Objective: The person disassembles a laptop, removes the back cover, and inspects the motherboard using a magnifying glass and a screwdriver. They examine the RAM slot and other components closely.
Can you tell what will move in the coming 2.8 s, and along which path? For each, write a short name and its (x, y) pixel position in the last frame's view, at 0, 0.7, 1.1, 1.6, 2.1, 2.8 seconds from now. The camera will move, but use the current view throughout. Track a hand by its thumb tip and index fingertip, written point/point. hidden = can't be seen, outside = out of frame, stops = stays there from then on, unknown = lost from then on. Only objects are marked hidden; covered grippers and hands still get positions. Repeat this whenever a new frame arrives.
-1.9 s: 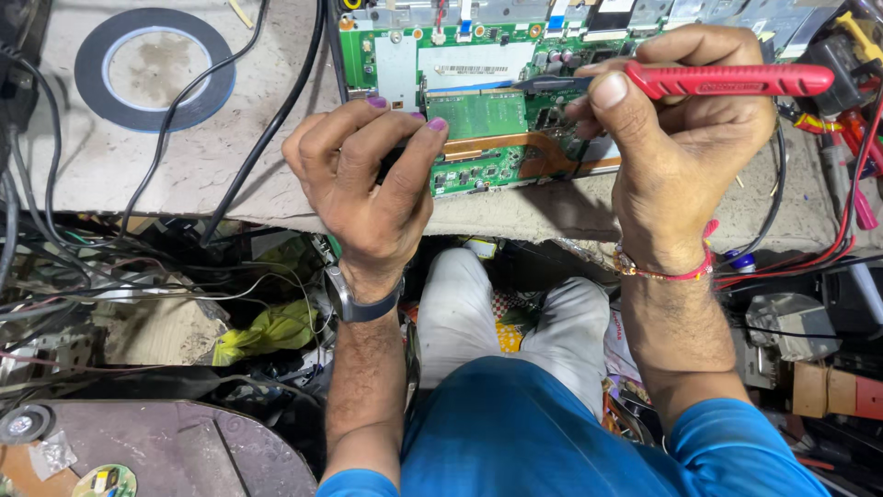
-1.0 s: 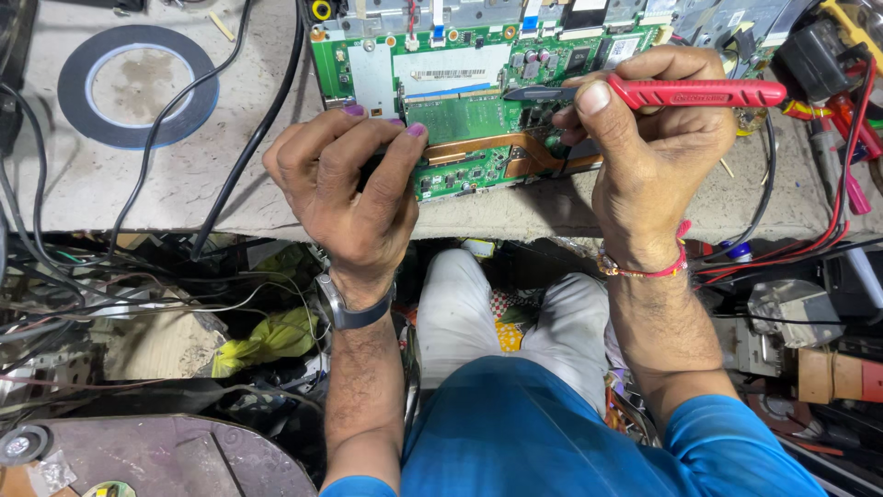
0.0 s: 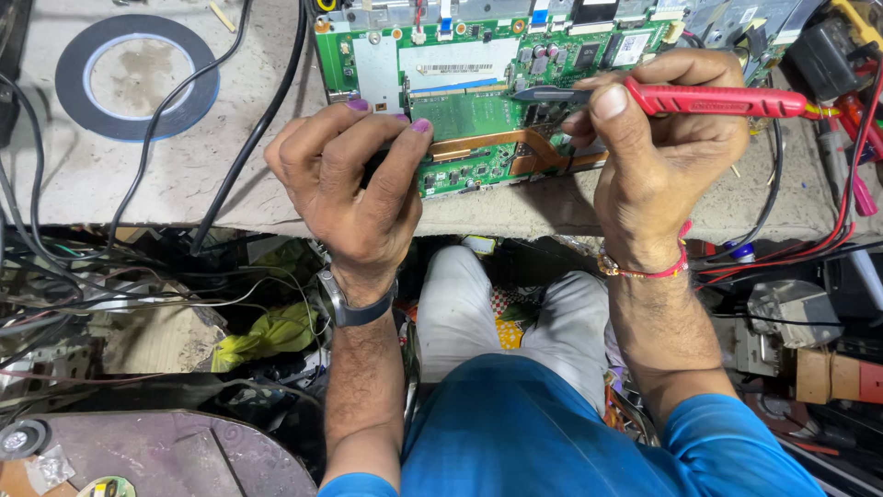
red-handled blade tool: (662, 99) (641, 99) (654, 97) (645, 83) (750, 113) (788, 115)
right hand: (607, 92)/(648, 82) (590, 92)/(630, 83) (598, 84)/(645, 69) (579, 79)/(628, 67) (708, 94)/(752, 87) (758, 139)/(761, 138)

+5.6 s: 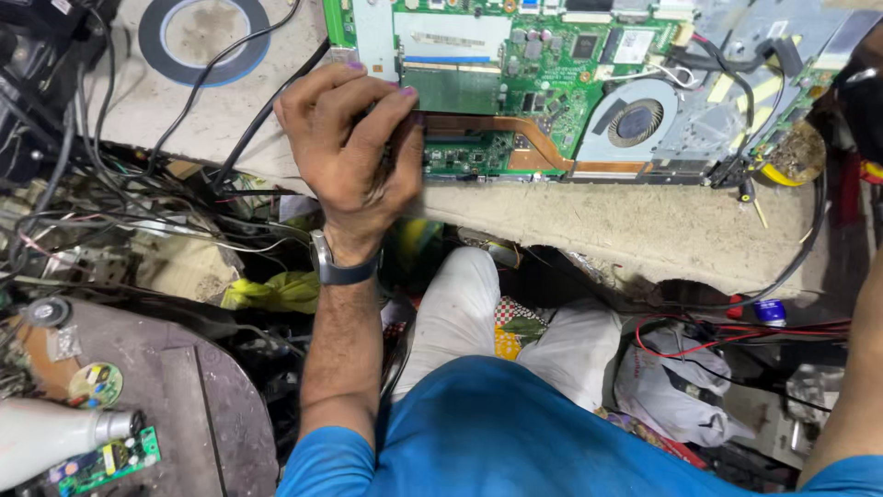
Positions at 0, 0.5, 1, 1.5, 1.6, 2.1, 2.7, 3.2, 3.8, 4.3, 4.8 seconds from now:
white magnifying glass: hidden hidden (470, 143) (494, 182) (497, 181) (504, 193) (506, 197) (510, 201) (505, 195) (498, 186) (497, 192)
left hand: (415, 120)/(410, 98) (426, 107)/(418, 88) (426, 117)/(409, 87) (422, 100)/(414, 83) (420, 102)/(415, 86) (417, 108)/(418, 88) stops
right hand: (850, 128)/outside (777, 229)/(825, 207) (452, 227)/(456, 167) (432, 270)/(403, 225) (430, 264)/(402, 219) (433, 263)/(402, 234) (439, 271)/(415, 224) (434, 269)/(410, 250) (428, 261)/(407, 232) (422, 250)/(401, 232) (429, 263)/(408, 225)

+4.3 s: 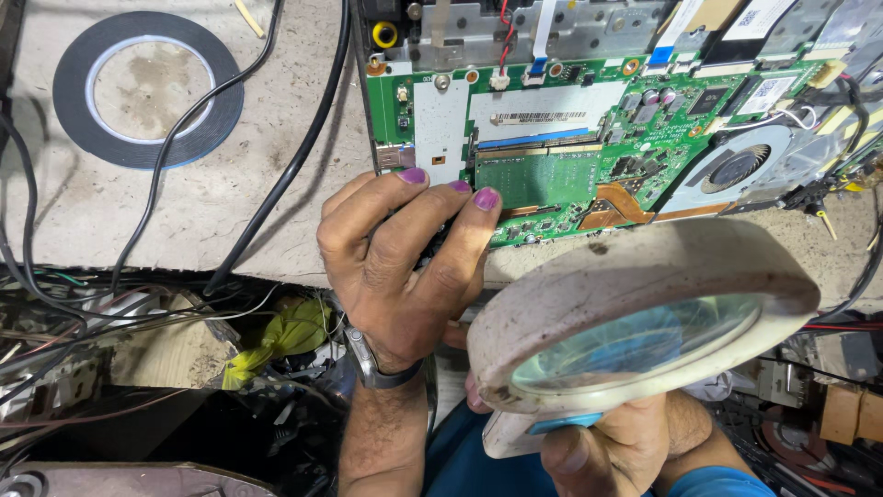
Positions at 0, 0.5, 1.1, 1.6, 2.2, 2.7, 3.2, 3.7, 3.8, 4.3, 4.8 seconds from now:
white magnifying glass: (628, 334) (618, 332) (613, 334) (611, 333) (603, 332) (597, 334) (593, 335) (590, 333) stops
left hand: (484, 212)/(500, 205) (484, 214)/(496, 202) (489, 213)/(497, 203) (488, 212)/(497, 204) (492, 218)/(498, 205) (499, 226)/(498, 208) (503, 231)/(499, 207) (505, 232)/(500, 203) (505, 233)/(500, 204) (503, 235)/(499, 203) (497, 237)/(492, 205)
right hand: (552, 453)/(487, 386) (550, 450)/(492, 372) (555, 457)/(510, 370) (545, 453)/(512, 360) (539, 447)/(533, 346) (535, 453)/(543, 350) (540, 442)/(495, 370) (538, 448)/(488, 375) (537, 448)/(487, 378) (537, 445)/(489, 377) (533, 442)/(507, 365)

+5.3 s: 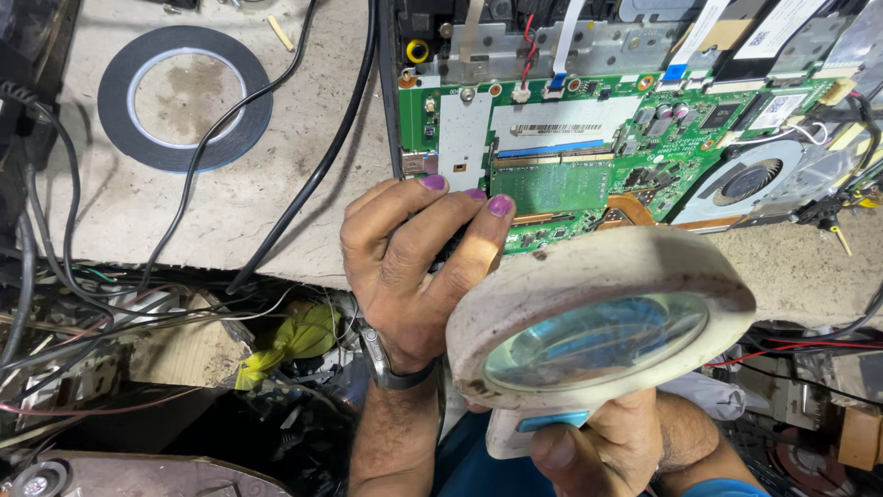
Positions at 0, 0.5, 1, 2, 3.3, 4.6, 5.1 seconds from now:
white magnifying glass: (593, 337) (589, 338) (589, 340) (592, 341) (598, 326) (586, 313) (578, 322)
opened laptop with exposed green motherboard: (683, 123) (683, 123) (683, 123) (683, 123) (695, 154) (726, 155) (715, 152)
left hand: (515, 234)/(512, 208) (514, 235)/(513, 210) (514, 237)/(511, 212) (521, 244)/(518, 213) (533, 278)/(509, 233) (503, 265)/(481, 226) (503, 264)/(482, 222)
right hand: (547, 439)/(530, 358) (549, 433)/(547, 353) (542, 443)/(520, 366) (556, 435)/(526, 360) (545, 444)/(511, 362) (531, 439)/(526, 355) (520, 431)/(530, 318)

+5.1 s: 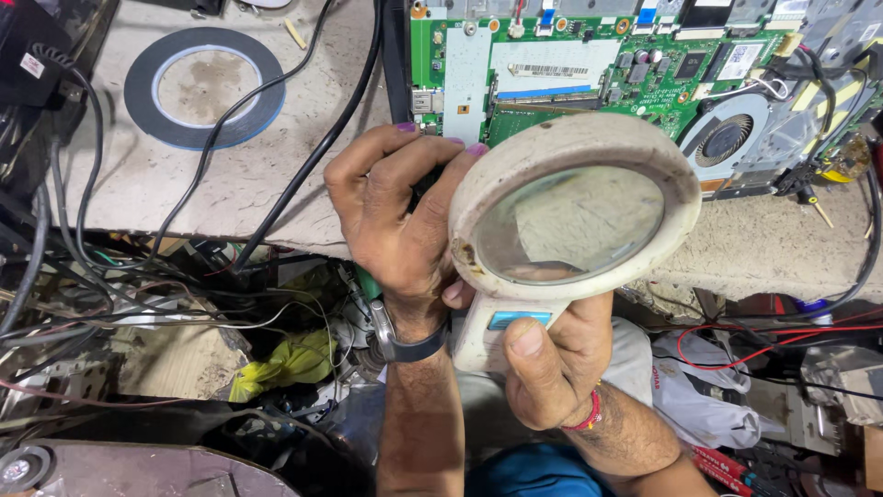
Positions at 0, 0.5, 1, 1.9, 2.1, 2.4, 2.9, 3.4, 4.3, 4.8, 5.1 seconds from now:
white magnifying glass: (566, 236) (563, 239) (559, 241) (558, 243) (559, 243) (559, 245) (621, 264) (623, 271) (597, 266) (592, 260) (592, 260)
opened laptop with exposed green motherboard: (658, 72) (658, 76) (656, 78) (657, 82) (659, 81) (663, 80) (666, 87) (676, 84) (661, 91) stops
left hand: (499, 196)/(480, 151) (501, 197)/(481, 151) (500, 197)/(480, 150) (500, 198)/(480, 154) (500, 198)/(480, 153) (505, 204)/(481, 154) (514, 186)/(489, 169) (511, 186)/(492, 170) (520, 199)/(497, 163) (510, 192)/(489, 168) (507, 189)/(485, 169)
right hand: (522, 332)/(526, 246) (522, 331)/(520, 247) (521, 334)/(509, 262) (520, 332)/(501, 257) (521, 336)/(505, 259) (521, 337)/(506, 264) (557, 348)/(524, 281) (559, 322)/(528, 260) (538, 340)/(495, 298) (539, 333)/(500, 280) (534, 335)/(498, 284)

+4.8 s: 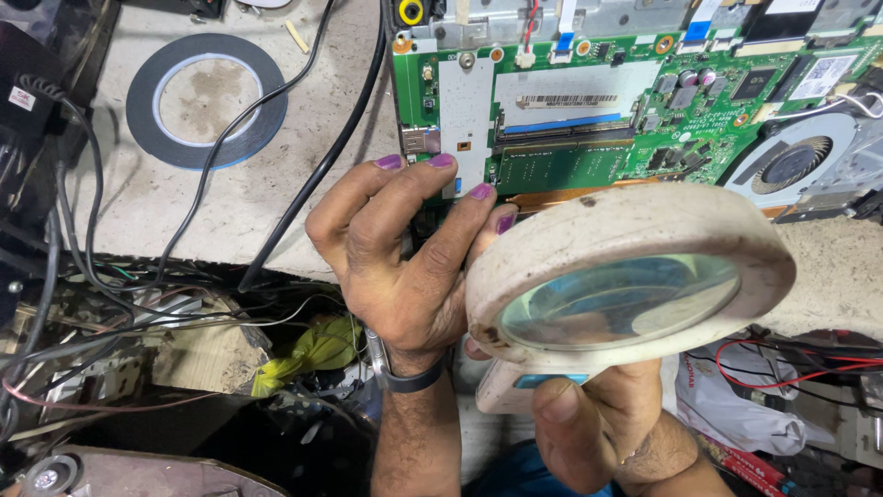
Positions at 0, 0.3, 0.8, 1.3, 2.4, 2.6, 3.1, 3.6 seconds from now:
white magnifying glass: (620, 297) (620, 298) (614, 297) (616, 298) outside outside outside outside
opened laptop with exposed green motherboard: (711, 92) (711, 93) (702, 93) (707, 93) (697, 122) (740, 135) (695, 144) (716, 188)
left hand: (520, 215)/(492, 191) (516, 212)/(486, 193) (509, 211)/(477, 197) (510, 208)/(479, 192) (473, 246)/(395, 188) (419, 224)/(387, 176) (456, 258)/(438, 217) (470, 323)/(436, 262)
right hand: (553, 388)/(511, 314) (547, 391)/(508, 320) (550, 392)/(508, 323) (551, 389)/(515, 314) (875, 370)/outside outside outside outside

